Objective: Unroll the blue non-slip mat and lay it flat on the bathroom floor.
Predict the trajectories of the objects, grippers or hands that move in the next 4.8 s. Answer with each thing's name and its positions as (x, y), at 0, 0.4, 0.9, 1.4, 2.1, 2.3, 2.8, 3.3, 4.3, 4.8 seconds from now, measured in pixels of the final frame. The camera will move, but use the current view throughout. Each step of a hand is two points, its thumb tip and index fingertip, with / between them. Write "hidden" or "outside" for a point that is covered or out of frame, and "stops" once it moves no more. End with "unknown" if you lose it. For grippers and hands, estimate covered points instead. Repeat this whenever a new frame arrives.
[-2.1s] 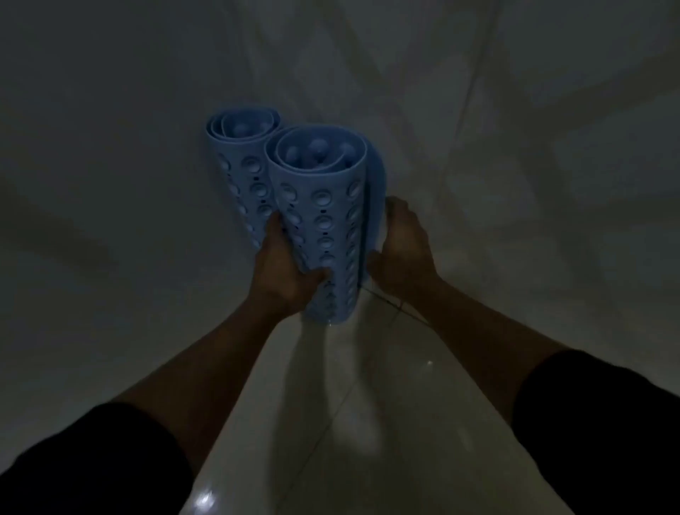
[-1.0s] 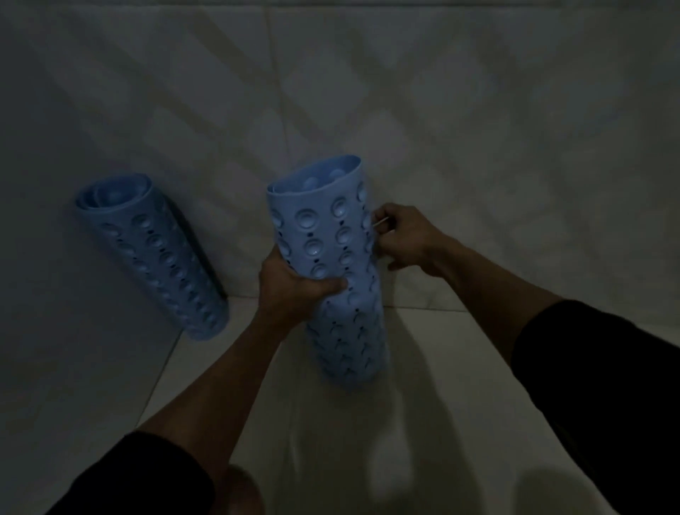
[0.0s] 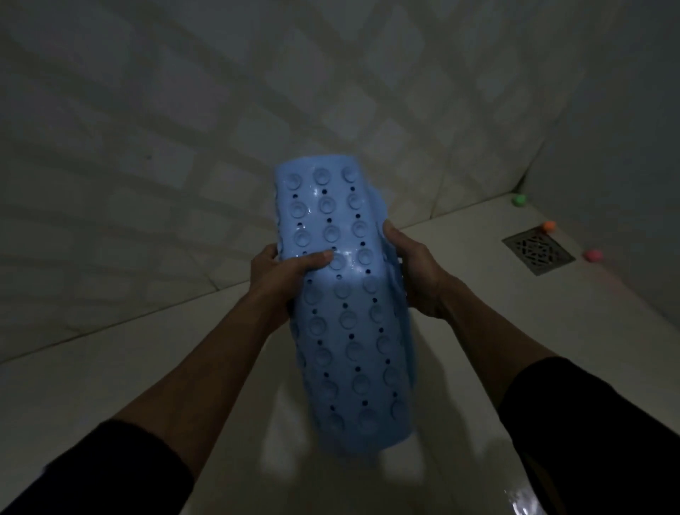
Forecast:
blue non-slip mat: (345, 303) (380, 332) (413, 328) (398, 336) (385, 340) (376, 347) (344, 356) (316, 367) (331, 360) (308, 375)
left hand: (334, 259)/(314, 244) (369, 272)/(349, 282) (417, 322)/(394, 316) (406, 321)/(381, 313) (363, 325)/(341, 327) (348, 331)/(333, 337) (300, 369)/(294, 370) (261, 378)/(262, 371) (204, 433)/(225, 437) (173, 436)/(182, 430)
right hand: (385, 226)/(355, 240) (372, 285)/(374, 275) (404, 284)/(408, 278) (396, 292)/(403, 278) (379, 303)/(389, 291) (352, 317)/(362, 300) (307, 360)/(331, 323) (276, 356)/(289, 341) (214, 411)/(233, 371) (185, 418)/(193, 397)

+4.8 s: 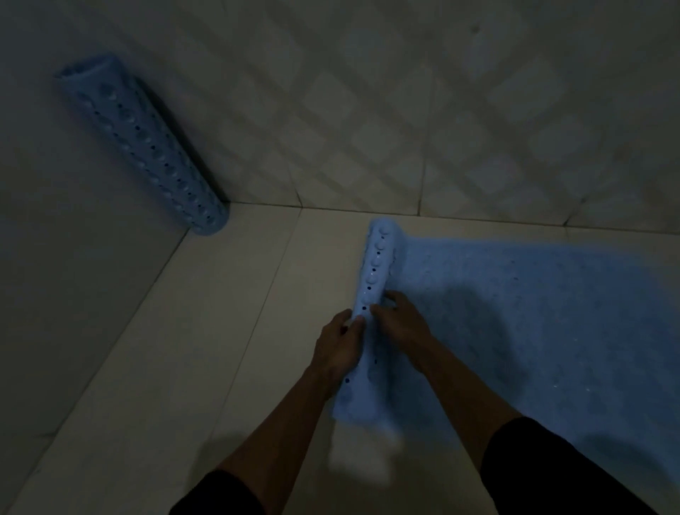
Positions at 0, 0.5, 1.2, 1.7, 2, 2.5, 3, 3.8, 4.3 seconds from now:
blue non-slip mat: (505, 334) (440, 333) (452, 336) (455, 324) (455, 325) (462, 335) (457, 326) stops
left hand: (366, 313)/(364, 314) (304, 298)/(314, 308) (291, 314)/(288, 308) (351, 277)/(344, 254) (363, 272)/(350, 245) (374, 270)/(357, 246) (543, 289)/(529, 256) (552, 300)/(534, 266) (557, 389)/(545, 345)
right hand: (374, 305)/(380, 293) (324, 293)/(320, 288) (315, 309)/(317, 293) (391, 273)/(400, 248) (395, 270)/(406, 244) (407, 275)/(414, 249) (566, 283)/(590, 259) (572, 294)/(592, 268) (587, 380)/(614, 350)

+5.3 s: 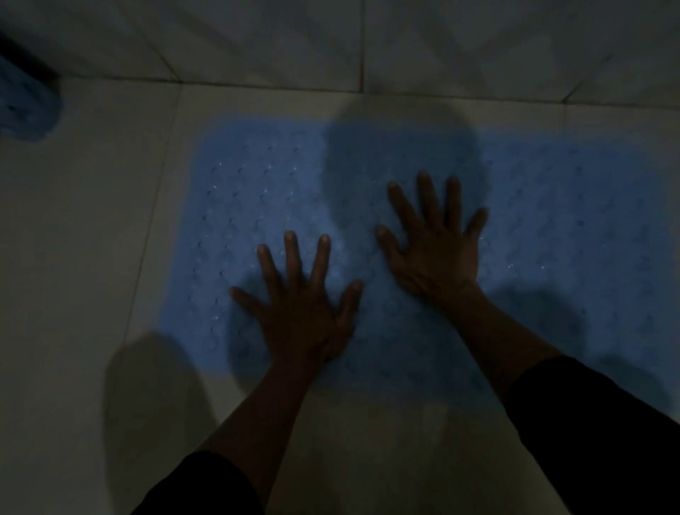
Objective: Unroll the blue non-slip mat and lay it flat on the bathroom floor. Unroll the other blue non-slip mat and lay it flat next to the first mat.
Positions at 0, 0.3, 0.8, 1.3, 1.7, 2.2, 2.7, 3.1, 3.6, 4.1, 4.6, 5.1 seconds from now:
blue non-slip mat: (23, 101) (23, 101) (23, 101) (23, 101) (23, 101) outside outside outside (382, 8) (484, 189) (418, 268) (368, 322)
left hand: (356, 285)/(320, 238) (353, 283)/(318, 239) (332, 288)/(312, 244) (48, 206)/(45, 172) outside outside outside unknown
right hand: (384, 229)/(400, 184) (381, 231)/(398, 185) (356, 226)/(380, 199) (75, 133)/(105, 78) outside outside outside unknown

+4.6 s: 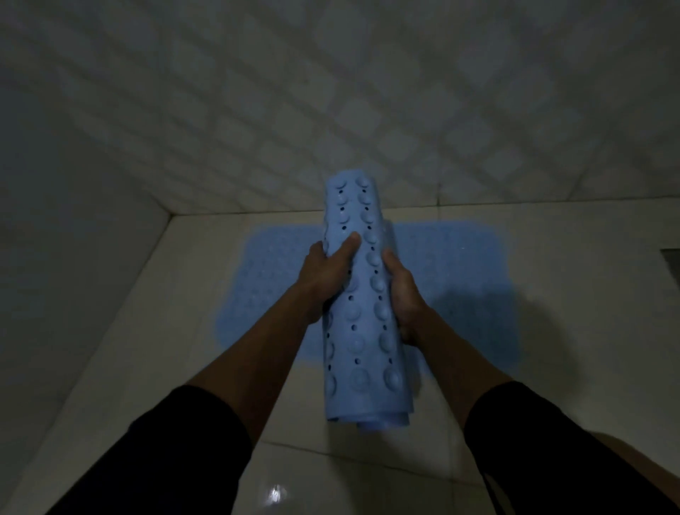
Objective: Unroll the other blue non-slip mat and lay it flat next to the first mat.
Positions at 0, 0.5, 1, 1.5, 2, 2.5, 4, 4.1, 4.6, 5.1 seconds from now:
blue non-slip mat: (361, 297) (322, 346) (364, 400) (405, 434) (409, 455) outside outside outside outside outside
left hand: (360, 234)/(353, 244) (291, 300)/(295, 304) (324, 349)/(333, 346) (391, 398)/(384, 386) (405, 421)/(396, 412) outside/(461, 502) outside outside outside/(407, 497) (347, 506)/(335, 468)
right hand: (382, 249)/(353, 261) (314, 305)/(304, 313) (347, 362)/(351, 360) (414, 403)/(393, 413) (424, 436)/(408, 443) outside outside/(465, 484) outside/(470, 481) (450, 505)/(472, 475) (376, 509)/(401, 475)

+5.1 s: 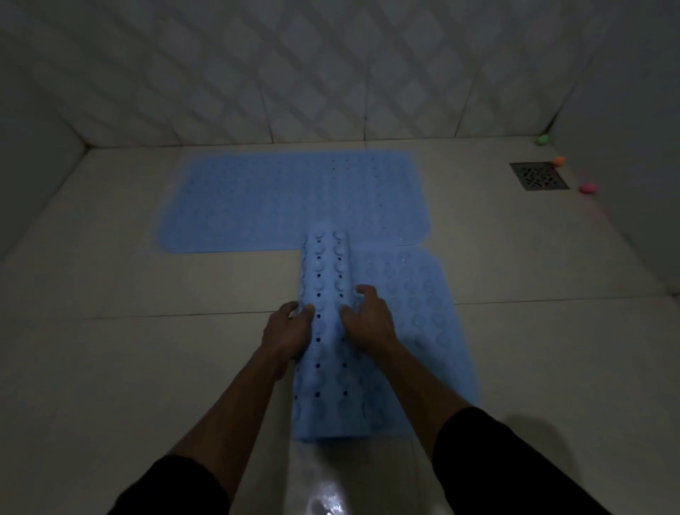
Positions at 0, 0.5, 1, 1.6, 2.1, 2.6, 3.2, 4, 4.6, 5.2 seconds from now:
blue non-slip mat: (356, 334) (332, 335) (332, 331) (313, 330) (291, 317) (282, 317) (280, 324) stops
left hand: (317, 299)/(300, 302) (259, 302)/(253, 313) (219, 309)/(221, 320) (178, 324)/(167, 327) (144, 321)/(131, 318) (154, 311)/(139, 290) (179, 296)/(158, 280) (220, 287)/(203, 269) (359, 272)/(346, 245) (345, 269)/(335, 244)
right hand: (338, 306)/(355, 291) (278, 311)/(309, 294) (248, 317)/(264, 302) (193, 312)/(203, 293) (185, 304)/(175, 284) (194, 294)/(196, 270) (189, 298)/(193, 267) (247, 291)/(252, 264) (378, 267)/(393, 243) (378, 264)/(391, 245)

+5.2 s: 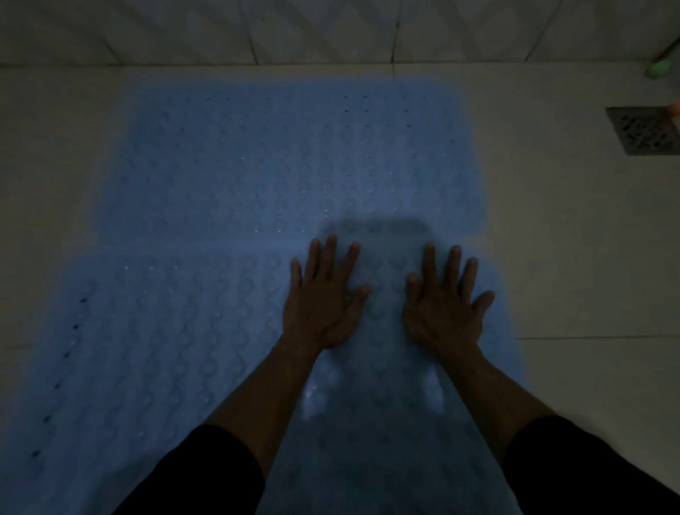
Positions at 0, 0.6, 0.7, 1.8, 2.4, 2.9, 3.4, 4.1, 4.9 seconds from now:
left hand: (365, 285)/(351, 243) (167, 298)/(149, 265) (165, 296)/(147, 264) (146, 439)/(113, 401) (246, 439)/(220, 381) (363, 373)/(344, 322) (364, 370)/(345, 321) (275, 339)/(255, 295) unknown
right hand: (412, 276)/(431, 245) (191, 314)/(199, 273) (189, 312)/(197, 270) (183, 451)/(186, 395) (270, 438)/(280, 381) (393, 401)/(426, 354) (394, 401)/(424, 353) (324, 326)/(338, 276) unknown

